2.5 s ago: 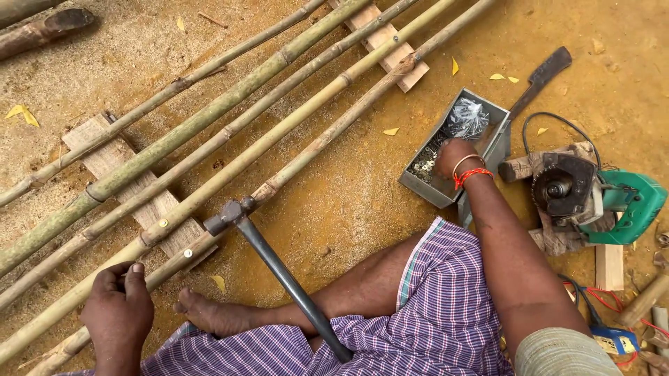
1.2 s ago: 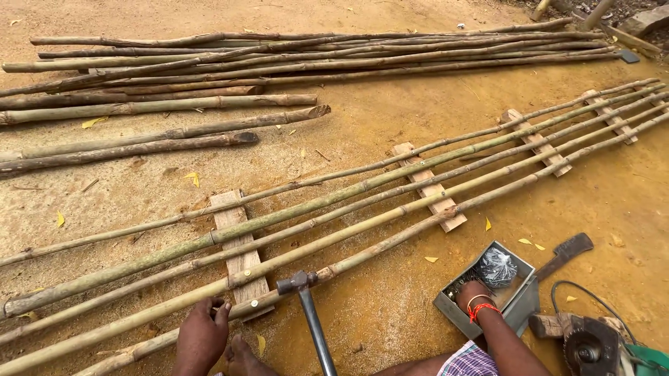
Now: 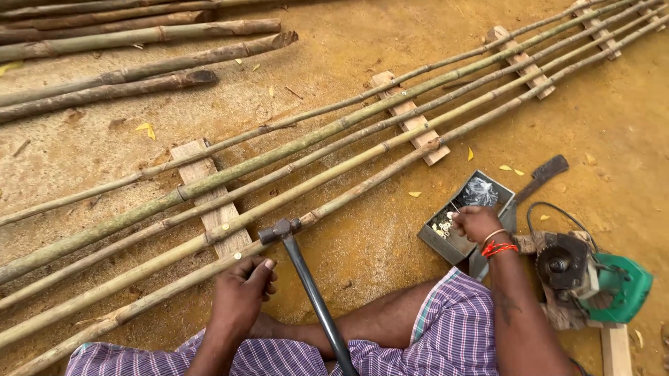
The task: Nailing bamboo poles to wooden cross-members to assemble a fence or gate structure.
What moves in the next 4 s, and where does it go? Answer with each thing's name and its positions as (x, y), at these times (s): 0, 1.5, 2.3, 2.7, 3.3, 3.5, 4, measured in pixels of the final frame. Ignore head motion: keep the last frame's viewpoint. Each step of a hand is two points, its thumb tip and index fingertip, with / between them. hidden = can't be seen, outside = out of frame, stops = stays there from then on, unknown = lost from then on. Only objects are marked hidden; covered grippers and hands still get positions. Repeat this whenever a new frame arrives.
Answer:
ball-peen hammer: (309, 287) (309, 287) (309, 287) (309, 287) (325, 272) (313, 263) (258, 230)
steel nail: (455, 208) (340, 289) (331, 284) (278, 248) (208, 201) (217, 201) (224, 203)
small metal washer: (451, 215) (314, 290) hidden hidden (211, 196) (218, 196) hidden
left hand: (270, 267)/(275, 271) (305, 275)/(327, 275) (311, 276)/(324, 268) (327, 304)/(328, 267) (214, 200)/(222, 199) (220, 200)/(225, 201) (225, 201)/(229, 201)
right hand: (456, 222)/(456, 225) (330, 292)/(323, 287) (332, 282)/(325, 277) (362, 257)/(311, 279) (326, 284)/(327, 293) (321, 275)/(317, 288) (258, 239)/(277, 250)

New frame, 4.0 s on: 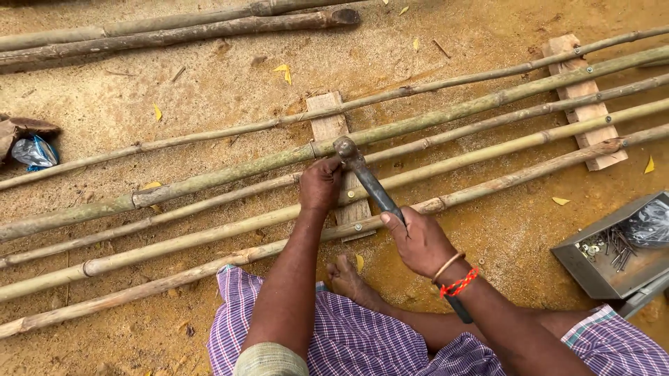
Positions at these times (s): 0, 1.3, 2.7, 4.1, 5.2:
ball-peen hammer: (391, 211) (443, 187) (464, 189) (419, 256) (419, 256)
left hand: (343, 164)/(346, 164) (307, 179)/(304, 179) (302, 178)/(299, 176) (430, 269)/(442, 274) (426, 254)/(445, 259)
right hand: (386, 219)/(399, 232) (440, 244)/(421, 240) (422, 224)/(416, 219) (473, 282)/(474, 277) (515, 272)/(509, 265)

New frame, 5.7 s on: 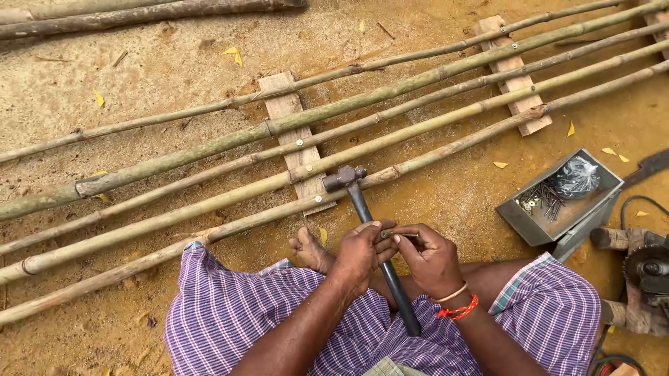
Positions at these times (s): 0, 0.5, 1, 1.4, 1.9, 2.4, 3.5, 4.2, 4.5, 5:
ball-peen hammer: (367, 220) (367, 220) (381, 231) (397, 190) (347, 150) (359, 148) (353, 177) (390, 235) (399, 269) (399, 269)
steel nail: (403, 235) (334, 164) (278, 107) (290, 113) stops
small metal washer: (383, 235) (327, 164) (279, 102) (294, 108) (295, 113) stops
left hand: (373, 223)/(390, 224) (396, 248)/(404, 210) (289, 117)/(291, 116) (296, 117)/(295, 116) (296, 114)/(298, 119) (263, 139)/(238, 108) (260, 143)/(230, 116) (259, 140)/(230, 113) (280, 190)/(262, 181) (271, 191)/(258, 201)
right hand: (398, 239)/(395, 232) (432, 218)/(381, 225) (381, 239)/(379, 251) (401, 206)/(390, 217) (345, 161)/(354, 171) (357, 162)/(364, 176) (346, 179)/(356, 185) (398, 250)/(403, 269) (485, 212)/(483, 215) (536, 197)/(544, 201)

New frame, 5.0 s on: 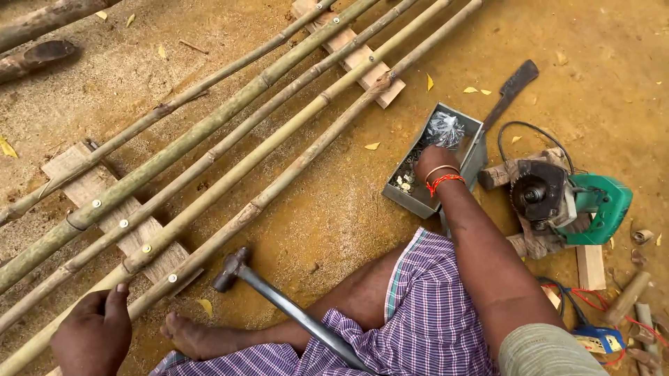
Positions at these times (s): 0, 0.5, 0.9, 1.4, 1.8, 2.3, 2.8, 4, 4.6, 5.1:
ball-peen hammer: (293, 311) (293, 311) (293, 311) (293, 311) (293, 311) (293, 311) (293, 311) (283, 280) (69, 194) (41, 188)
steel nail: hidden hidden hidden hidden hidden hidden (255, 299) (48, 160) (81, 159) (87, 160)
small metal washer: hidden hidden hidden hidden hidden hidden (250, 298) (48, 154) (82, 155) (88, 155)
left hand: (120, 286)/(114, 300) (123, 285)/(115, 299) (123, 281)/(115, 296) (129, 279)/(123, 289) (129, 280)/(126, 287) (252, 277)/(279, 277) (223, 292)/(257, 280) (68, 164)/(72, 161) (82, 161)/(84, 157) (86, 162)/(92, 159)
right hand: (417, 163)/(427, 163) (446, 146)/(451, 146) (431, 168)/(439, 164) (428, 159)/(426, 158) (413, 169)/(426, 164) (310, 250)/(317, 249) (259, 294)/(259, 284) (302, 292)/(319, 295) (148, 224)/(161, 233) (85, 202)/(124, 202)

